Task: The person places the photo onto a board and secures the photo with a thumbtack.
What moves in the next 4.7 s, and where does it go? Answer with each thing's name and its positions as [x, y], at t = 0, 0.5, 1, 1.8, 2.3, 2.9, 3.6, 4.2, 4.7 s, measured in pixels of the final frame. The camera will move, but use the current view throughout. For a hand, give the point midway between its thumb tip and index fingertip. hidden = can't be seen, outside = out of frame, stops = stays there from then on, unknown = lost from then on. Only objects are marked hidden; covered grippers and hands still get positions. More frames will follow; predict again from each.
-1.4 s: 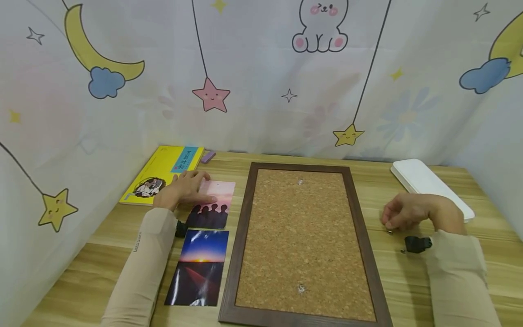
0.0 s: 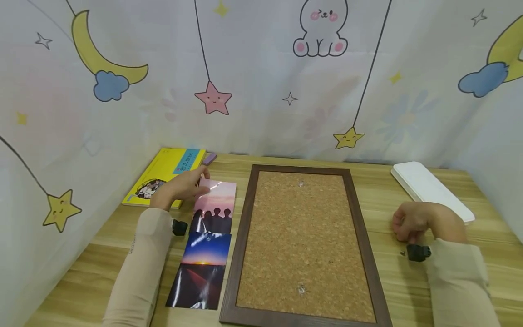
pink photo with silhouetted people: [213, 207] [214, 200] [222, 189] [246, 171] [273, 180] [286, 187] [300, 197] stops
small metal thumbtack: hidden hidden hidden hidden [335, 161] [311, 162] [301, 175] stops
left hand: [206, 184] [205, 175] [212, 162] [236, 144] [261, 153] [272, 161] [284, 174] stops
right hand: [392, 235] [379, 222] [358, 194] [338, 171] [329, 161] [305, 161] [298, 176] stops

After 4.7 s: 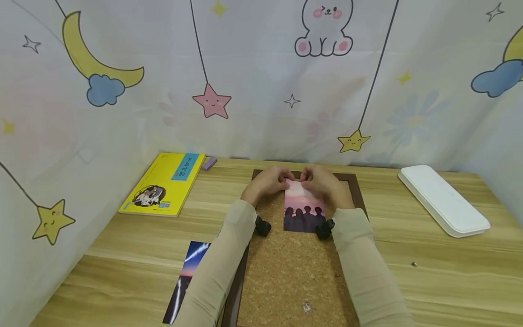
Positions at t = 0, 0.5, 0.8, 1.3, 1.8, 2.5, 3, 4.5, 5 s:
blue sunset photo: [185, 278] [185, 278] [185, 278] [185, 278] [185, 278] [190, 313] [212, 311] [306, 286] [305, 290]
left hand: [287, 183] [287, 187] [285, 189] [263, 207] [224, 236] [193, 254] [218, 241] [288, 235] [285, 237]
right hand: [297, 182] [301, 184] [310, 188] [341, 201] [389, 239] [402, 258] [383, 240] [321, 220] [309, 232]

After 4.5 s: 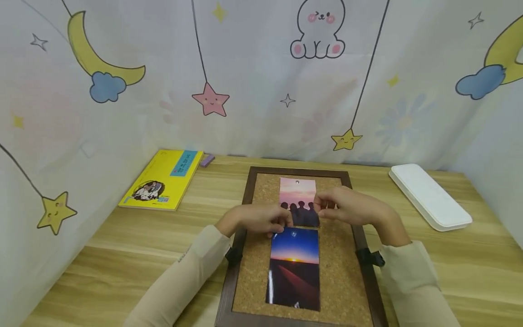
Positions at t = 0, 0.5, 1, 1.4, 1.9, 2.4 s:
right hand: [313, 214] [302, 225] [290, 236] [288, 234] [288, 231] unknown

